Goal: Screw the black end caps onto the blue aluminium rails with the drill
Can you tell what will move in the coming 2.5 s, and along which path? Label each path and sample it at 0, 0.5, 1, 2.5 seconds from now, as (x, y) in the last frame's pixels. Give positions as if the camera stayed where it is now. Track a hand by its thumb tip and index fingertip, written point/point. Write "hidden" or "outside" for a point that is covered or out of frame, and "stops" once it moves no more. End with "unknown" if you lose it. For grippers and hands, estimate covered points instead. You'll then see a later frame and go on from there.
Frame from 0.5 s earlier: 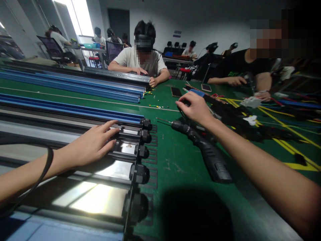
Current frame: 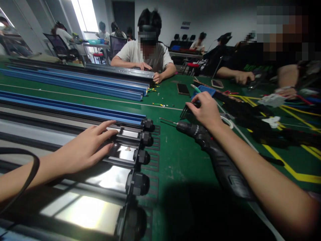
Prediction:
right hand: (187, 104)/(191, 104) (183, 108)/(185, 108) (188, 107)/(187, 105) (182, 115)/(180, 100)

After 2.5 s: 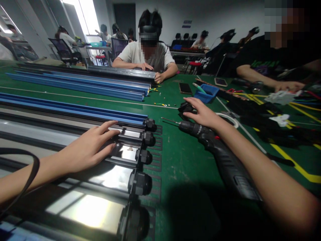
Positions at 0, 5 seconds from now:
right hand: (184, 114)/(182, 99) (186, 114)/(182, 106)

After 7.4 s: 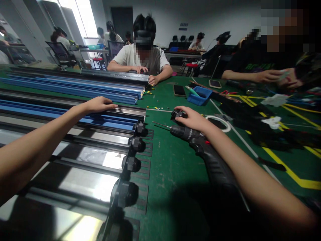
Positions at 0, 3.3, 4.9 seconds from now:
black and silver aluminium rail: (68, 104) hidden (60, 104)

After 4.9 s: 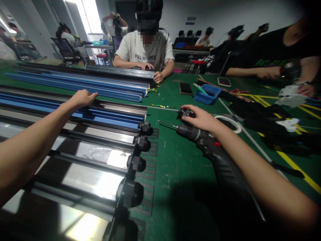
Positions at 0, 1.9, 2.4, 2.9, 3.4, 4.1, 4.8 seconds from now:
black end cap: (186, 114) (183, 116) (183, 116) (183, 116) (184, 115) (189, 107) (158, 135)
black and silver aluminium rail: (65, 100) (55, 105) (53, 109) (60, 112) (58, 114) (74, 115) (75, 115)
left hand: (99, 94)/(91, 103) (67, 99)/(64, 102) (61, 103)/(57, 107) (71, 102)/(67, 101) (131, 112)/(121, 119) (130, 114)/(118, 119) (130, 114)/(118, 120)
right hand: (183, 118)/(180, 109) (103, 117)/(117, 108) (98, 123)/(114, 114) (109, 113)/(117, 103) (189, 111)/(191, 107) (192, 106)/(194, 101) (160, 141)/(160, 135)

